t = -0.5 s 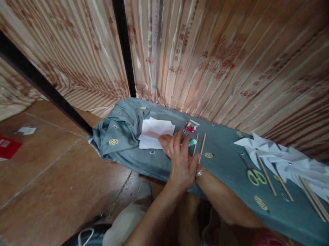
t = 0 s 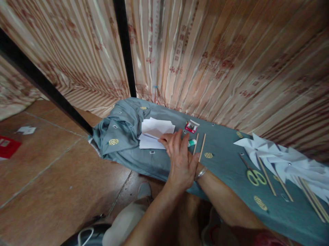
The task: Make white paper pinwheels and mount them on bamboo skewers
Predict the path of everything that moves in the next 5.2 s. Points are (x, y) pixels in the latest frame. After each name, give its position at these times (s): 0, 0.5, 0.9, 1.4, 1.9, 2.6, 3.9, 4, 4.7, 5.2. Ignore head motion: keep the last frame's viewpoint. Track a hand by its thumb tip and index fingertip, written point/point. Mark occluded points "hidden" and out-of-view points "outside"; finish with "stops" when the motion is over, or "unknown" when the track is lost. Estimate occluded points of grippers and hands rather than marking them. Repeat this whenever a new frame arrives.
square white paper sheet: hidden (159, 130) (236, 130) (223, 166) (228, 168) (224, 165) (216, 164) (216, 164) (219, 164) (221, 167)
left hand: (199, 153)/(189, 134) (199, 154)/(188, 134) (204, 156)/(194, 135) (211, 179)/(222, 170) (226, 185)/(226, 186) (213, 171)/(215, 160) (225, 196)/(225, 174) (225, 197)/(225, 174) (215, 194)/(218, 175) (205, 192)/(212, 177)

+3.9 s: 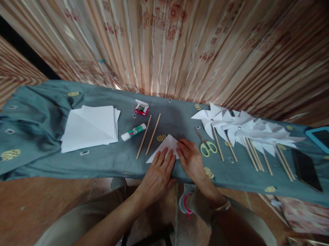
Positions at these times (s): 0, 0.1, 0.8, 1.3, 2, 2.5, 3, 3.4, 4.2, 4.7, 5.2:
square white paper sheet: (168, 148) (168, 148) (170, 148) (172, 151) (179, 158) (180, 160) (174, 159) (170, 159) (166, 159) stops
left hand: (175, 179)/(176, 157) (176, 179)/(176, 157) (166, 179)/(169, 160) (153, 182)/(159, 165) (157, 184)/(161, 165) (175, 182)/(183, 169) (172, 186)/(180, 172) (172, 188)/(178, 174) (171, 192)/(177, 177) (173, 193)/(179, 179) (173, 195)/(179, 180)
right hand: (179, 149)/(175, 143) (178, 149)/(175, 144) (175, 156)/(177, 143) (196, 154)/(189, 145) (192, 159)/(189, 149) (197, 173)/(190, 164) (186, 162)/(184, 164) (174, 155)/(172, 156) (167, 152)/(166, 153) (168, 154)/(166, 155) (166, 154)/(165, 155)

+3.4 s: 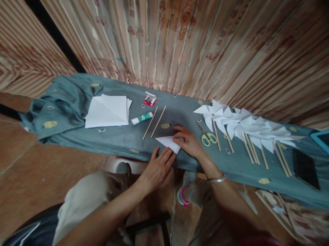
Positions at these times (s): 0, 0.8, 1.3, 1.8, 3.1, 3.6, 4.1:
left hand: (170, 167)/(176, 155) (169, 169)/(176, 158) (171, 170)/(177, 160) (170, 172)/(177, 161) (165, 164)/(169, 147) stops
right hand: (174, 140)/(172, 140) (169, 137)/(167, 138) (169, 139)/(168, 140) (168, 139)/(166, 140) (173, 157)/(169, 147) (169, 160)/(170, 147) (168, 163)/(172, 144)

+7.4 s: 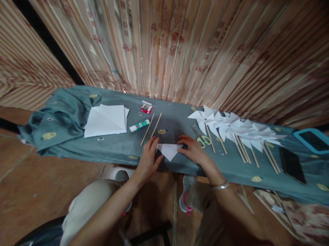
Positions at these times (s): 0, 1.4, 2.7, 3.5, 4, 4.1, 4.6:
square white paper sheet: (169, 150) (174, 139) (170, 144) (169, 144) (170, 144) (170, 144) (174, 140)
left hand: (161, 154)/(160, 137) (180, 153)/(182, 145) (171, 147)/(168, 136) (171, 148)/(167, 136) (170, 147)/(167, 136) (171, 148)/(168, 137) (180, 152)/(172, 135)
right hand: (179, 149)/(176, 146) (188, 134)/(187, 137) (184, 138)/(181, 138) (184, 139)/(183, 138) (182, 140)/(181, 138) (180, 141)/(180, 139) (180, 137)/(180, 138)

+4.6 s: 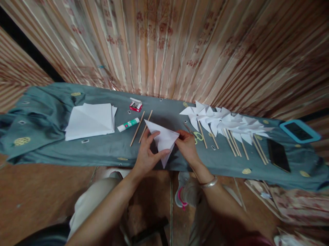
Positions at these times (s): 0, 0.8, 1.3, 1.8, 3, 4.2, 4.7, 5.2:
square white paper sheet: (164, 139) (159, 138) (163, 139) (164, 137) (149, 122) (145, 129) (146, 130) (147, 131)
green-handled scissors: (194, 135) (194, 135) (194, 135) (194, 135) (188, 145) (175, 154) stops
left hand: (170, 151)/(162, 134) (147, 129)/(149, 130) (151, 129)/(154, 131) unknown
right hand: (170, 136)/(170, 137) (176, 139)/(178, 142) (175, 143)/(175, 140) (176, 139)/(176, 139) (191, 148)/(188, 143) (175, 162)/(169, 154) stops

